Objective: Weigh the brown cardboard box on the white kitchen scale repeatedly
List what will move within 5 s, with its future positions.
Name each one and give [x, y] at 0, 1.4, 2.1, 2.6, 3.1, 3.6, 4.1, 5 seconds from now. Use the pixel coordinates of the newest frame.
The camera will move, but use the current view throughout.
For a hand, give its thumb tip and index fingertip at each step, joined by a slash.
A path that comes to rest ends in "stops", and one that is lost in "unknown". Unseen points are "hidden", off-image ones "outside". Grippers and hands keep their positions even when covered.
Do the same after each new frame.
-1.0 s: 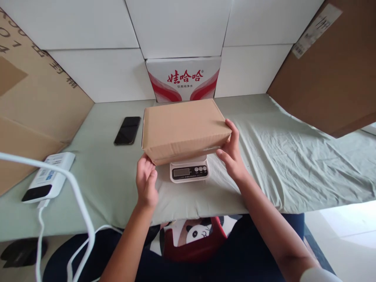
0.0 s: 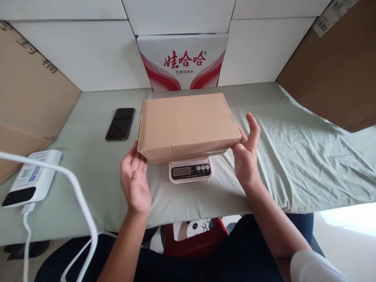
brown cardboard box: [188, 127] [188, 127] [186, 123] [183, 96] [183, 102] [183, 102] [181, 92] [185, 124]
left hand: [140, 170]/[138, 148] [152, 169]/[147, 142] [146, 170]/[140, 141] [150, 110]/[155, 99] [148, 115]/[145, 102] [144, 111]/[147, 100] unknown
right hand: [235, 146]/[248, 114] [230, 148]/[234, 117] [229, 142]/[239, 111] [212, 103]/[221, 77] [213, 107]/[221, 88] [213, 108]/[219, 86] [215, 113]/[227, 82] [231, 150]/[239, 116]

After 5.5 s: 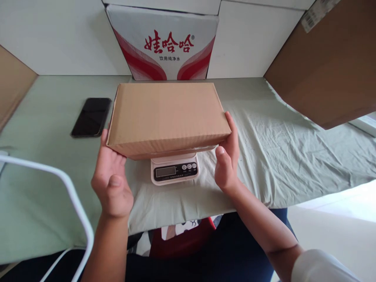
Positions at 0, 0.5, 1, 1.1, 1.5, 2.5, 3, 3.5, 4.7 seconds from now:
brown cardboard box: [168, 119] [168, 119] [168, 119] [169, 119] [172, 69] [167, 92] [166, 92] [168, 91] [170, 118]
left hand: [125, 176]/[108, 129] [116, 182]/[95, 131] [115, 175]/[102, 129] [118, 174]/[105, 128] [104, 107]/[106, 71] [127, 105]/[124, 93] [130, 102]/[137, 100] unknown
right hand: [217, 151]/[228, 112] [224, 150]/[233, 112] [219, 146]/[227, 112] [217, 144]/[226, 111] [227, 91]/[236, 54] [199, 101]/[205, 83] [194, 98]/[202, 81] [208, 115]/[219, 83] [218, 148]/[226, 114]

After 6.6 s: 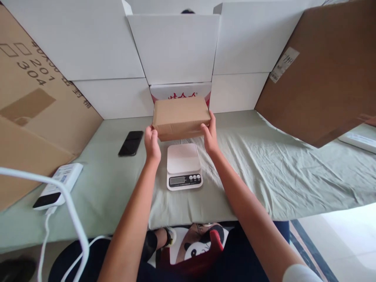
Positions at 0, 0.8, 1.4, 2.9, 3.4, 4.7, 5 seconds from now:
brown cardboard box: [181, 118] [181, 126] [181, 126] [184, 143] stops
left hand: [154, 129]/[157, 125] [150, 133]/[148, 126] [157, 133]/[155, 125] [156, 174]/[149, 151] [156, 173]/[150, 151] stops
right hand: [203, 123]/[209, 109] [201, 130]/[207, 119] [199, 131]/[205, 118] [209, 162]/[219, 138] [209, 162]/[218, 139] [211, 160]/[219, 138] [211, 159]/[218, 136]

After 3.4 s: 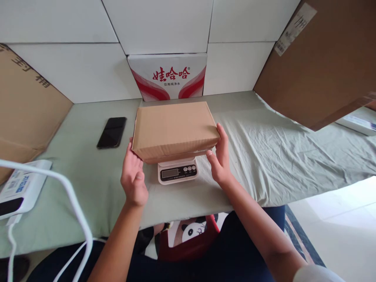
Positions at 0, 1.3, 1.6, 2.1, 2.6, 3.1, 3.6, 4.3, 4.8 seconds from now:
brown cardboard box: [175, 131] [175, 131] [176, 129] [175, 96] [171, 110] [171, 111] [171, 111] [170, 105] [170, 124]
left hand: [143, 170]/[132, 143] [141, 168]/[130, 140] [140, 168]/[132, 139] [141, 125]/[133, 101] [139, 122]/[135, 108] [105, 122]/[101, 111] [129, 121]/[128, 110] [146, 125]/[135, 106] [141, 168]/[126, 138]
right hand: [208, 153]/[218, 125] [209, 150]/[219, 123] [209, 149]/[217, 122] [206, 111]/[213, 87] [194, 119]/[199, 101] [233, 110]/[241, 101] [205, 112]/[208, 101] [196, 116]/[201, 96] [211, 143]/[212, 116]

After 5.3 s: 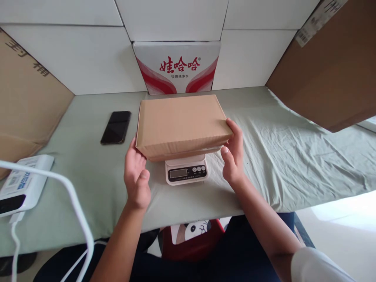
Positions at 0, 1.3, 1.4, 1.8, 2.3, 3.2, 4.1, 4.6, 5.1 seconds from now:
brown cardboard box: [183, 127] [182, 127] [182, 127] [181, 127] [182, 123] [176, 97] [179, 104] [181, 100] [185, 120]
left hand: [148, 170]/[135, 137] [137, 164]/[126, 138] [138, 163]/[127, 138] [154, 166]/[135, 136] [154, 163]/[131, 132] [147, 112]/[137, 96] [145, 113]/[146, 101] [138, 133]/[131, 104] [140, 180]/[127, 138]
right hand: [223, 147]/[228, 118] [228, 145]/[238, 116] [226, 148]/[237, 116] [222, 151]/[227, 118] [225, 146]/[228, 116] [204, 109]/[205, 93] [203, 109]/[207, 94] [215, 118]/[225, 88] [221, 145]/[237, 113]

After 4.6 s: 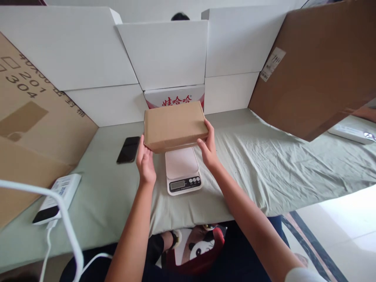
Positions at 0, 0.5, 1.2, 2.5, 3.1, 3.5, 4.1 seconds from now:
brown cardboard box: [176, 126] [177, 140] [178, 144] stops
left hand: [146, 150]/[142, 132] [147, 180]/[140, 154] [156, 178]/[145, 154] [172, 194]/[161, 168] [176, 195]/[166, 169] [175, 195]/[168, 171] [172, 192]/[167, 169]
right hand: [197, 137]/[204, 117] [203, 156]/[213, 133] [200, 153]/[208, 135] stops

